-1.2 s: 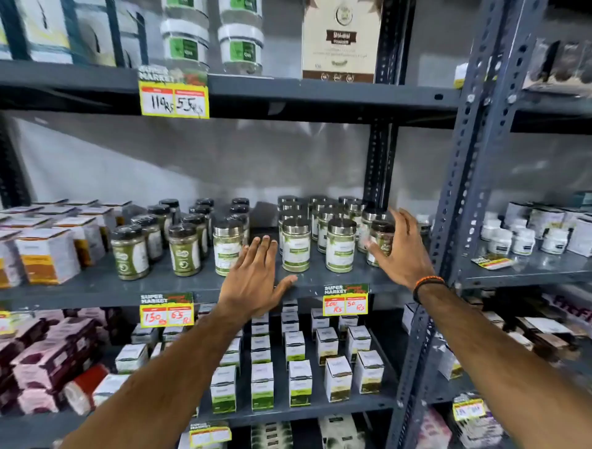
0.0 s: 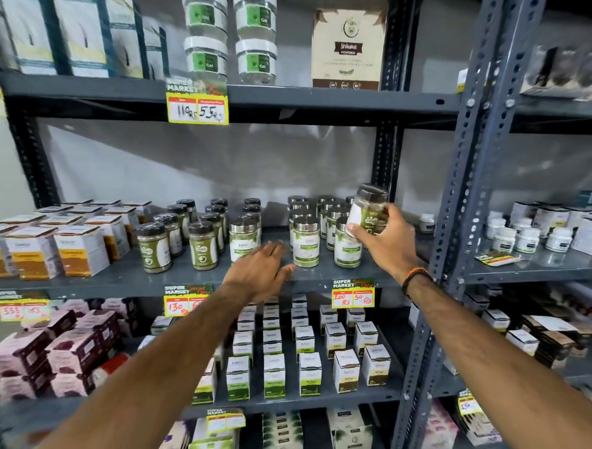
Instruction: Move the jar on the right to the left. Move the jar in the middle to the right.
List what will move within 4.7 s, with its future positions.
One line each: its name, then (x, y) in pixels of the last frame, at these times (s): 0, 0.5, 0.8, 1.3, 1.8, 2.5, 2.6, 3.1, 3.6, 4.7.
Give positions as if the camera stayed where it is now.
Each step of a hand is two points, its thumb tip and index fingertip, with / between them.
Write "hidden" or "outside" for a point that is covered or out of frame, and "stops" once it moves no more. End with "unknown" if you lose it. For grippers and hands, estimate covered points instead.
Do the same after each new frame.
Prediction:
dark-lidded jar with olive green label: (368, 211) (227, 248) (219, 255) stops
silver-lidded jar with white and green label: (243, 240) (243, 240) (243, 240) (243, 240) (243, 240) (260, 231) (270, 221) (389, 209) (391, 244) (389, 240)
left hand: (293, 264)/(284, 244) (152, 257)/(142, 236) (138, 273)/(124, 257) (145, 278)/(135, 267) (145, 277)/(135, 265) (142, 253)/(127, 235) (154, 234)/(139, 215) (298, 242)/(277, 218) (300, 275)/(281, 256) (298, 276)/(281, 259)
right hand: (348, 225)/(370, 209) (210, 263)/(229, 247) (204, 268)/(226, 250) (203, 269)/(232, 246) (240, 250)/(267, 231) (252, 255)/(268, 238) (261, 247)/(276, 229) (375, 232)/(391, 218) (382, 264)/(396, 250) (377, 262)/(390, 255)

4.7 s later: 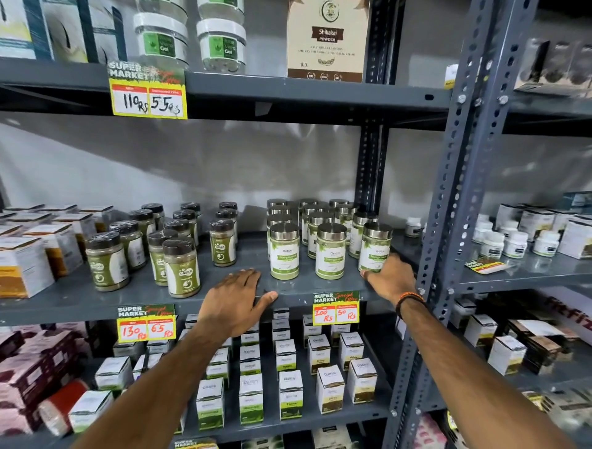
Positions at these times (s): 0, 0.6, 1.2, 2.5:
dark-lidded jar with olive green label: (181, 268) (181, 268) (181, 268) (215, 257)
left hand: (274, 292)/(256, 271) (275, 293)/(255, 270) (184, 258)/(166, 219) (102, 295)/(91, 280)
right hand: (362, 273)/(376, 264) (363, 275)/(385, 264) (225, 274)/(244, 239) (197, 281)/(225, 264)

